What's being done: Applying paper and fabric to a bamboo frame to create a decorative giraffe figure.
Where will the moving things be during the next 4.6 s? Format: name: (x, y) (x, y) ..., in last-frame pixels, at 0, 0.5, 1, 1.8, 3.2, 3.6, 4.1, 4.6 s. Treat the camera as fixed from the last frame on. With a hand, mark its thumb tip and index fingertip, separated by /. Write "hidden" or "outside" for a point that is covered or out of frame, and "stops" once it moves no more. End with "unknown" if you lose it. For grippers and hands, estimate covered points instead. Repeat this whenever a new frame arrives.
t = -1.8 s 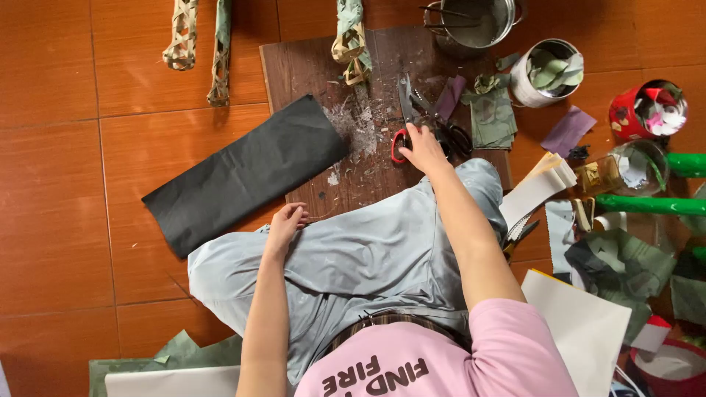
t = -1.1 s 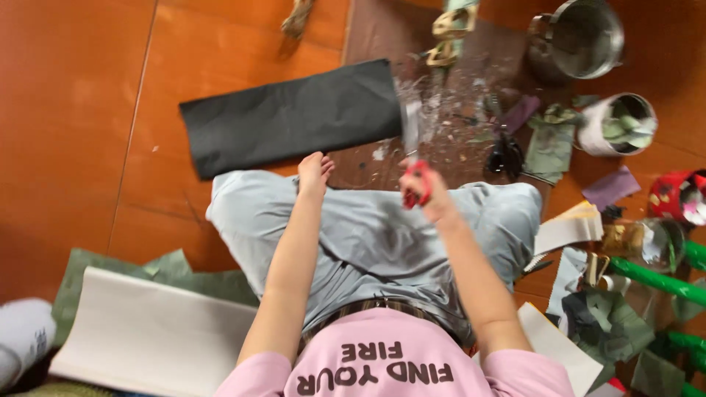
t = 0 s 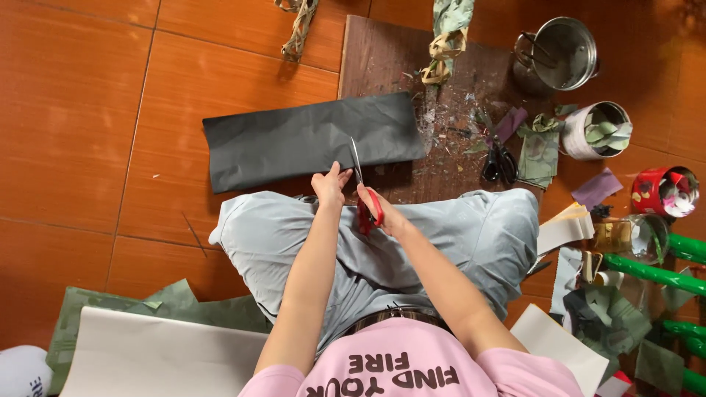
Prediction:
red-handled scissors: (362, 187) (367, 186) (367, 169) (373, 144) (378, 197) (372, 198) (371, 183) (365, 163)
folded black paper: (313, 140) (320, 139) (326, 137) (336, 139) (365, 135) (364, 139) stops
left hand: (336, 161)/(331, 168) (341, 162)/(337, 168) (345, 159)/(343, 169) (350, 162)/(351, 167) (347, 160)/(338, 179) (350, 165)/(346, 176) (349, 167)/(343, 183) (347, 168)/(351, 176)
right hand: (360, 184)/(356, 199) (361, 182)/(359, 199) (361, 164)/(356, 180) (360, 141)/(366, 159) (377, 194)/(364, 211) (369, 194)/(360, 209) (365, 180)/(355, 194) (355, 158)/(354, 175)

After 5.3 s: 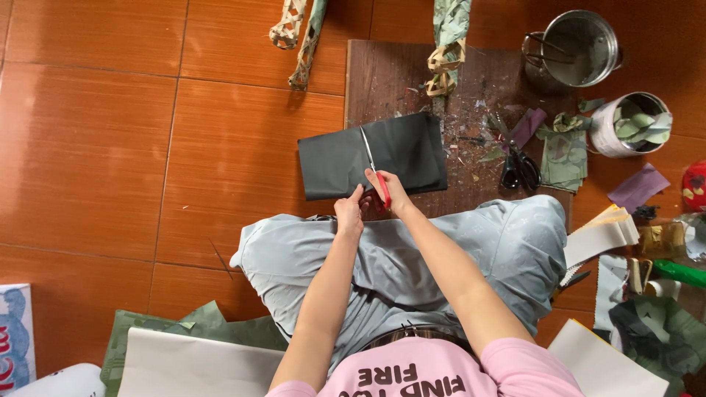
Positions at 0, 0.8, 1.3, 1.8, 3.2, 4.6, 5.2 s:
red-handled scissors: (374, 170) (358, 159) (405, 149) (404, 162) (447, 162) (430, 186) (390, 269)
folded black paper: (372, 157) (356, 156) (375, 155) (375, 159) (373, 188) (307, 161) (314, 164)
left hand: (359, 184)/(362, 190) (350, 178)/(354, 183) (340, 182)/(334, 183) (367, 176)/(345, 174) (356, 204)/(333, 168) (292, 187)/(297, 182) (297, 188)/(302, 184)
right hand: (367, 170)/(372, 183) (355, 160)/(361, 166) (405, 158)/(412, 142) (408, 170)/(414, 158) (408, 186)/(400, 185) (416, 218)/(418, 186) (407, 285)/(378, 277)

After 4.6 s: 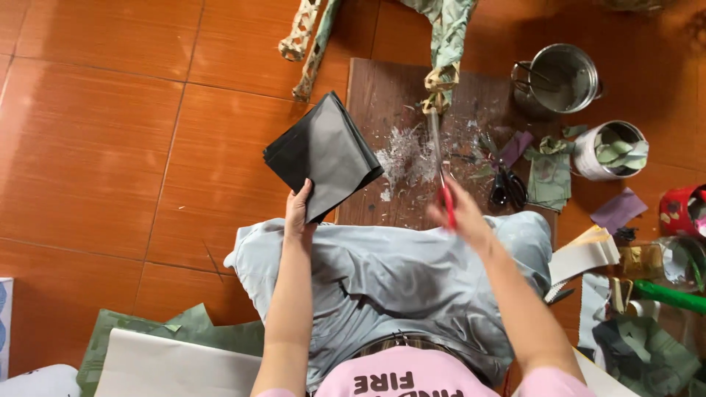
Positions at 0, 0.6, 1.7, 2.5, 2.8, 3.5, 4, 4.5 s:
red-handled scissors: (443, 180) (410, 248) (414, 235) (422, 218) (404, 257) (401, 249) (401, 250) (407, 221)
folded black paper: (323, 157) (330, 159) (357, 181) (350, 186) (308, 159) (334, 180) (341, 190) (347, 207)
left hand: (308, 180)/(312, 176) (313, 181)/(317, 178) (331, 194)/(332, 185) (331, 200)/(331, 186) (298, 185)/(303, 173) (315, 194)/(314, 183) (322, 199)/(318, 180) (328, 207)/(326, 183)
right hand: (429, 212)/(431, 182) (426, 264)/(394, 262) (426, 237)/(395, 245) (435, 233)/(402, 227) (420, 285)/(384, 268) (423, 261)/(387, 268) (418, 261)/(381, 262) (423, 235)/(384, 234)

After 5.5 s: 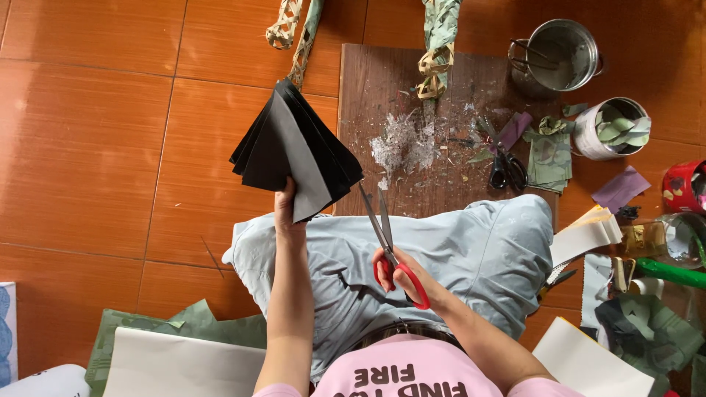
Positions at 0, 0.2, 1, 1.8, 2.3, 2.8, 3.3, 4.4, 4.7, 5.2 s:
red-handled scissors: (389, 251) (390, 250) (398, 246) (424, 212) (435, 207) (475, 181) (495, 241) (477, 247) (470, 245) (454, 234)
folded black paper: (296, 150) (294, 150) (337, 190) (362, 205) (390, 223) (399, 190) (390, 183) (426, 215) (417, 204) (407, 236)
left hand: (289, 179)/(292, 164) (286, 180)/(292, 164) (321, 195)/(316, 172) (337, 203)/(337, 188) (369, 210)/(381, 197) (370, 199)/(367, 182) (363, 195)/(360, 172) (400, 211)/(402, 196) (392, 206)/(391, 195) (392, 226)/(395, 212)
right hand: (401, 275)/(374, 265) (401, 272)/(375, 265) (414, 260)/(382, 265) (435, 225)/(408, 225) (415, 210)/(424, 185) (439, 203)/(456, 183) (519, 276)/(481, 255) (512, 279)/(466, 261) (506, 278)/(460, 261) (477, 263)/(436, 247)

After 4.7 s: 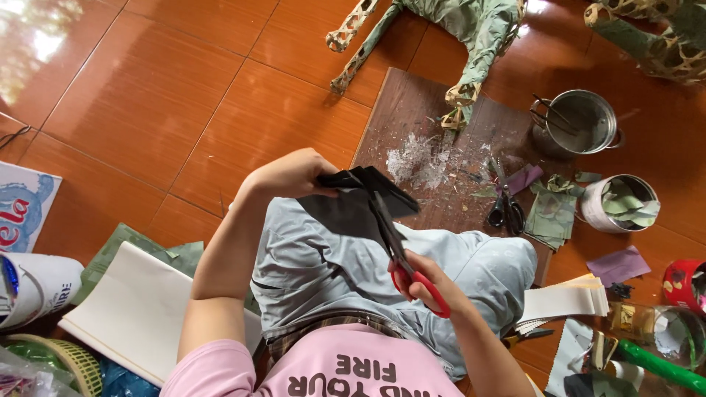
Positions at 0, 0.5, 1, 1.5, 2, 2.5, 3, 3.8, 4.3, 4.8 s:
red-handled scissors: (399, 256) (391, 244) (436, 257) (421, 253) (419, 249) (415, 262) (410, 269) (394, 259) (415, 255) (435, 263)
folded black paper: (362, 204) (348, 234) (347, 187) (315, 175) (316, 179) (327, 199) (345, 218) (363, 248) (357, 229) (325, 190)
left hand: (337, 198)/(341, 188) (337, 220)/(344, 209) (314, 193)/(316, 182) (280, 178)/(278, 161) (277, 181)/(276, 162) (289, 195)/(291, 182) (314, 205)/(316, 194) (346, 230)/(352, 218) (331, 218)/(340, 206) (284, 176)/(272, 174)
right hand: (417, 292)/(391, 273) (398, 272)/(375, 255) (450, 295)/(414, 259) (436, 288)/(404, 263) (430, 285)/(401, 258) (438, 298)/(403, 279) (430, 308)/(403, 285) (401, 288)/(376, 246) (422, 299)/(397, 260) (445, 302)/(414, 264)

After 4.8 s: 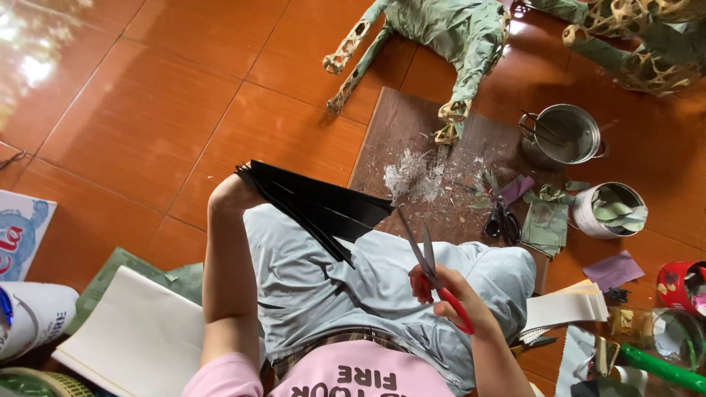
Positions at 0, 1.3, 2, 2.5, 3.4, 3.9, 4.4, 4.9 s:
red-handled scissors: (431, 275) (431, 271) (431, 205) (427, 211) (401, 267) (405, 266) (407, 252) (414, 237)
folded black paper: (322, 206) (341, 190) (396, 190) (367, 188) (340, 169) (342, 181) (355, 204) (365, 219)
left hand: (282, 194)/(270, 192) (307, 194)/(303, 188) (391, 260)/(387, 210) (345, 212)/(352, 198) (321, 194)/(324, 180) (320, 192)/(318, 180) (331, 204)/(329, 195) (342, 216)/(343, 208)
right hand: (443, 313)/(411, 276) (442, 305)/(412, 274) (403, 209)/(418, 208) (390, 215)/(409, 201) (414, 290)/(384, 272) (425, 283)/(391, 281) (426, 270)/(389, 268) (425, 239)/(395, 251)

